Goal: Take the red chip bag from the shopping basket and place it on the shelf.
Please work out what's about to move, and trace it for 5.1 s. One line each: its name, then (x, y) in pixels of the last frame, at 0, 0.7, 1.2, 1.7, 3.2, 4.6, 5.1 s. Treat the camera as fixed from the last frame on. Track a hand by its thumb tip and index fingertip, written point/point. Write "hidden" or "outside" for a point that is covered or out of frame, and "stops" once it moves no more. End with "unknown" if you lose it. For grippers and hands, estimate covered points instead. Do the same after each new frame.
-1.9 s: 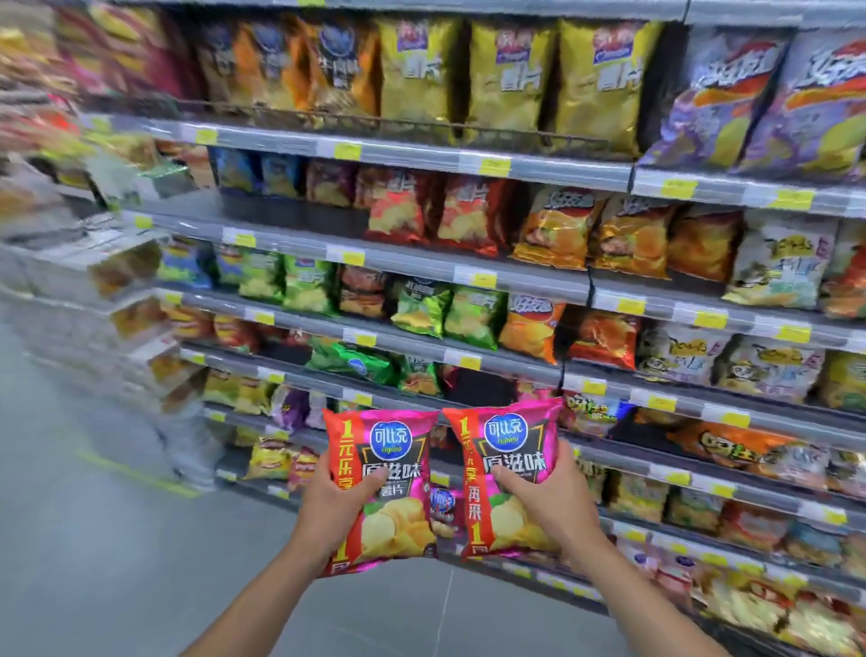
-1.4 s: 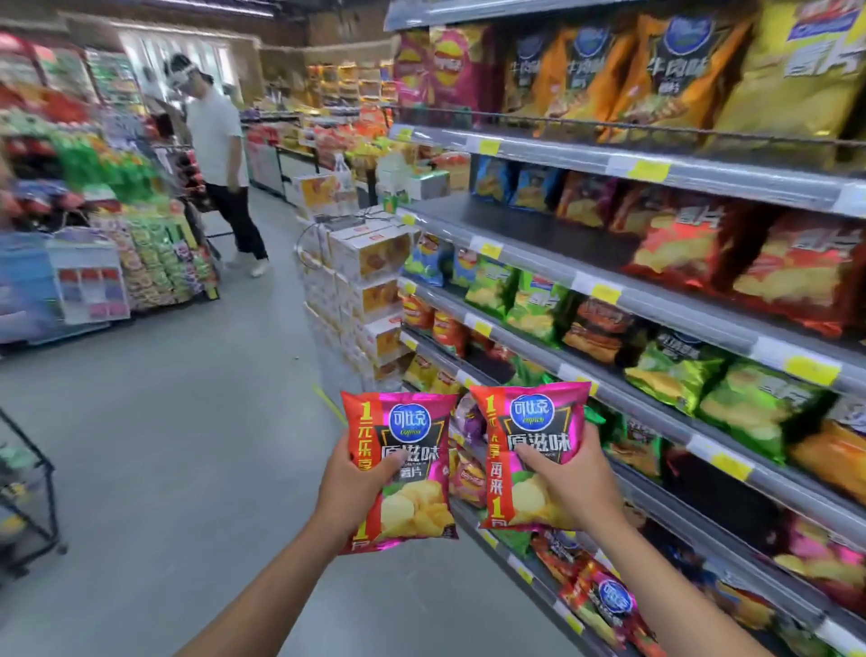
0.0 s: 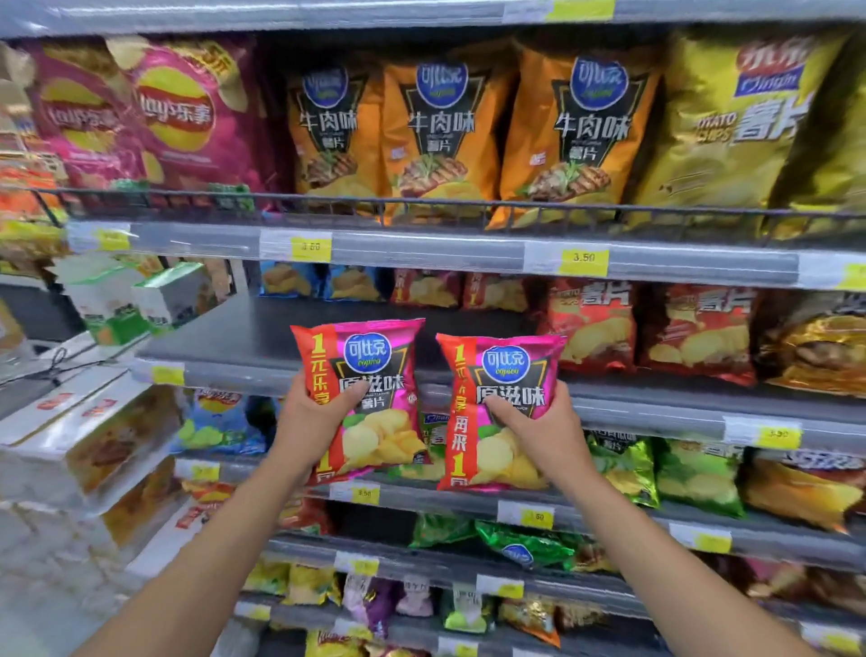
pink and red Copico chip bag: (363, 398) (347, 361) (345, 361) (344, 361) (398, 338) (481, 312) (488, 309)
pink and red Copico chip bag: (498, 410) (468, 335) (460, 318) (469, 307) (483, 290) hidden hidden
left hand: (367, 384)/(350, 374) (350, 339)/(340, 336) (345, 338)/(340, 337) (343, 337)/(337, 338) (398, 312)/(391, 328) (442, 346)/(459, 340) (452, 344)/(465, 331)
right hand: (487, 400)/(525, 383) (457, 328)/(482, 338) (451, 335)/(487, 310) (465, 331)/(503, 299) (449, 318)/(457, 321) (487, 353)/(491, 338) (491, 351)/(498, 333)

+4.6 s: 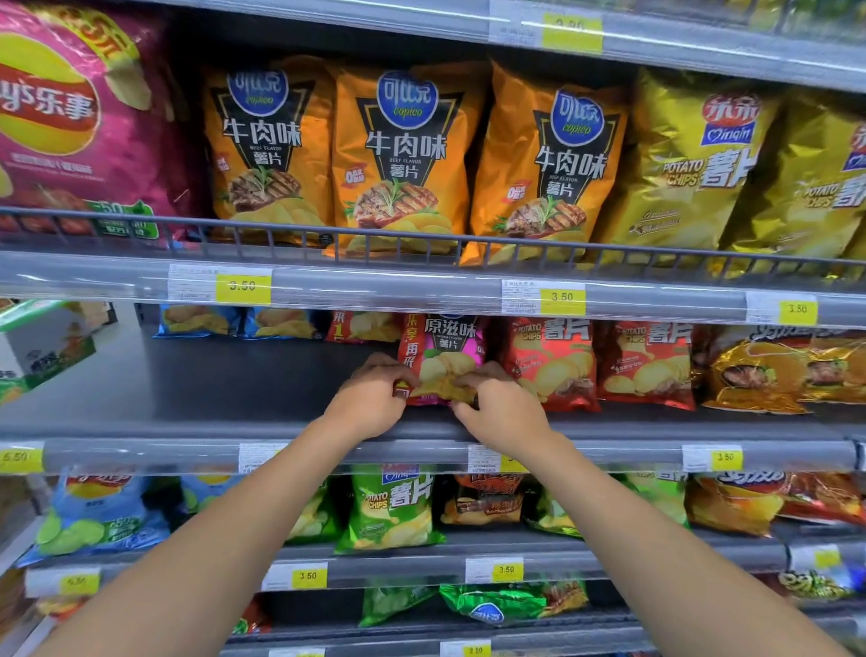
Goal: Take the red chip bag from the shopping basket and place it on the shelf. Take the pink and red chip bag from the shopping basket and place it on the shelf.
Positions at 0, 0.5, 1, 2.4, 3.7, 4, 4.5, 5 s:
left hand: (401, 393)/(419, 384) (411, 388)/(423, 372) (413, 393)/(423, 375) outside outside outside outside outside
right hand: (454, 398)/(453, 379) (455, 394)/(458, 373) (460, 397)/(460, 379) outside unknown

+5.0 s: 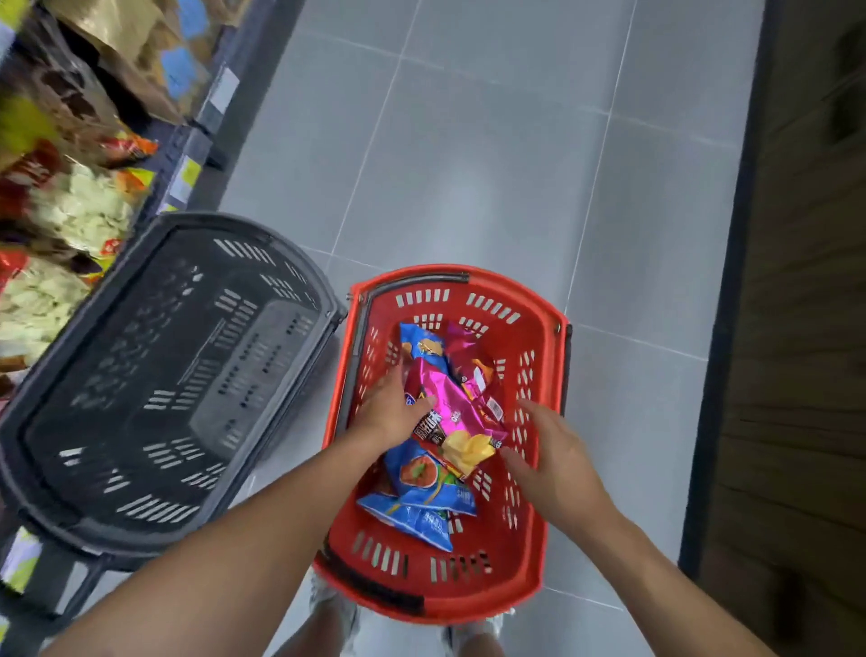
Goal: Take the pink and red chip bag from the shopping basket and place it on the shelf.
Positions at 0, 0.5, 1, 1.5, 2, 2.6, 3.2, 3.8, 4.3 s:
pink and red Copico chip bag: (453, 420) (449, 423) (458, 393) (441, 386) (340, 370) (335, 383) (247, 277) hidden hidden
pink and red Copico chip bag: (470, 360) (470, 360) (470, 361) (470, 362) (470, 363) (476, 374) (473, 169) hidden hidden
left hand: (435, 396)/(403, 362) (432, 373)/(425, 375) (455, 333)/(435, 297) (433, 359)/(427, 359) (336, 358)/(326, 350) (331, 366)/(319, 359) (176, 217)/(171, 221) unknown
right hand: (505, 453)/(519, 404) (453, 436)/(484, 370) (460, 412)/(470, 387) (457, 394)/(450, 379) (467, 388)/(491, 362) (482, 376)/(480, 368) (583, 194)/(552, 158) unknown

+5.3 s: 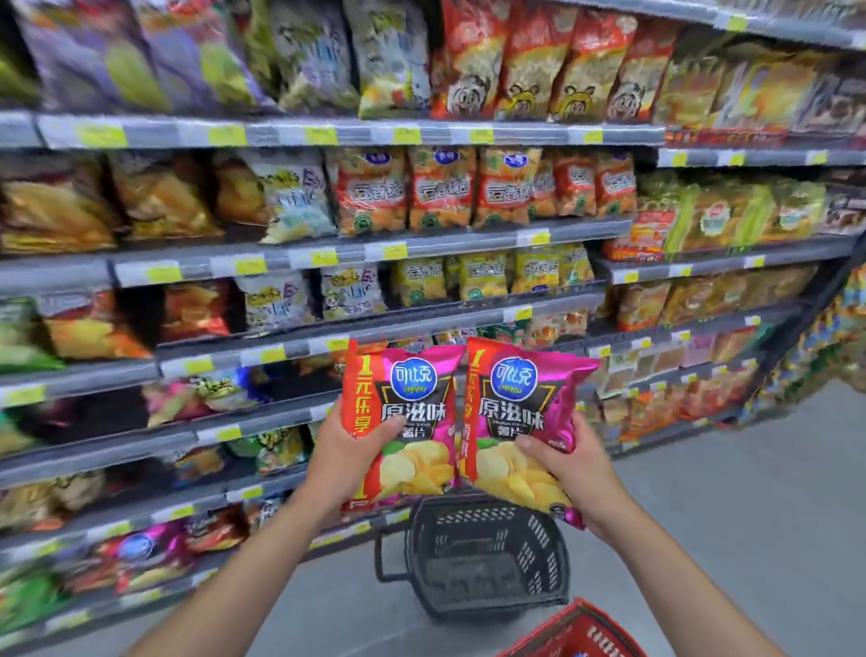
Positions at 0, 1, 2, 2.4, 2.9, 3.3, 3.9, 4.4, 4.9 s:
pink and red Copico chip bag: (402, 424) outside hidden hidden outside outside outside outside outside
pink and red Copico chip bag: (522, 427) outside hidden hidden outside outside outside outside outside
left hand: (403, 417)/(384, 408) outside unknown
right hand: (514, 444)/(531, 411) outside unknown

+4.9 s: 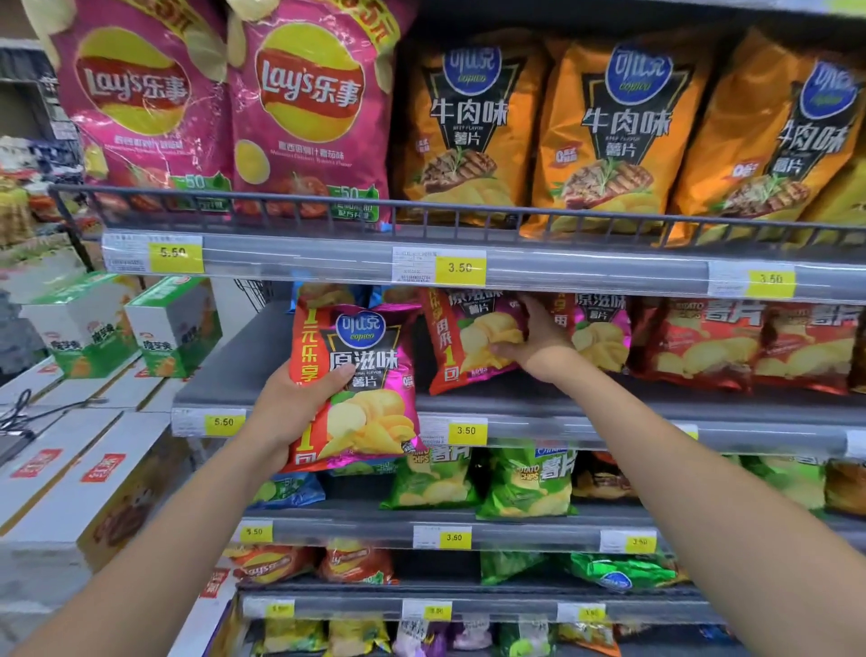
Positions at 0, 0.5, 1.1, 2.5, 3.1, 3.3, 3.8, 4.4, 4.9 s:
pink and red Copico chip bag: (353, 385) (351, 384) (349, 385) (486, 332) (484, 332) (488, 329) (489, 326) stops
pink and red Copico chip bag: (476, 333) (478, 321) (483, 311) hidden hidden hidden hidden hidden hidden
left hand: (353, 364)/(343, 360) (349, 362)/(339, 360) (349, 364)/(339, 361) (460, 343)/(456, 329) (468, 360)/(453, 348) (468, 354)/(455, 338) (470, 351)/(456, 335) (511, 386)/(483, 349) outside
right hand: (487, 347)/(520, 294) (463, 360)/(462, 347) (453, 357)/(466, 332) (510, 331)/(536, 323) (512, 364)/(534, 350) (511, 361)/(531, 352) (518, 352)/(539, 341) (590, 398)/(605, 373) outside

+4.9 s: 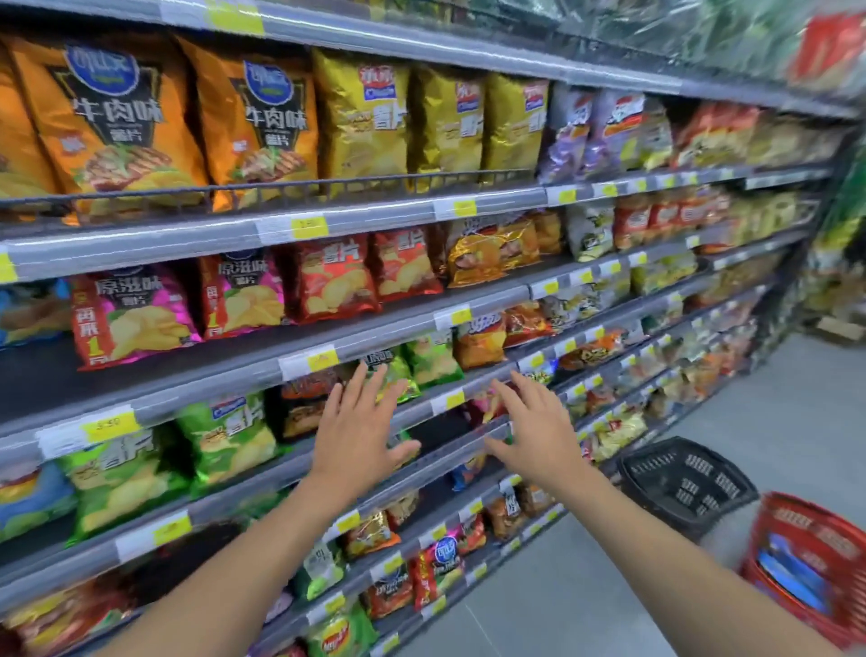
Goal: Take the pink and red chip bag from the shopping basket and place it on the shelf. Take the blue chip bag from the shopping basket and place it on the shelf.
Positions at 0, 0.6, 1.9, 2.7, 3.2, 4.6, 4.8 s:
blue Lay's chip bag: hidden hidden (789, 612) (789, 612) (789, 612) (817, 550) (810, 549)
left hand: (426, 438)/(404, 374) (679, 519)/(669, 455) outside (854, 484)/(830, 471) (808, 563)/(796, 570) (833, 507)/(815, 524) (823, 512)/(807, 519)
right hand: (479, 434)/(495, 377) (757, 536)/(781, 488) outside outside (865, 571)/(864, 569) (845, 528)/(839, 526) (840, 524)/(832, 522)

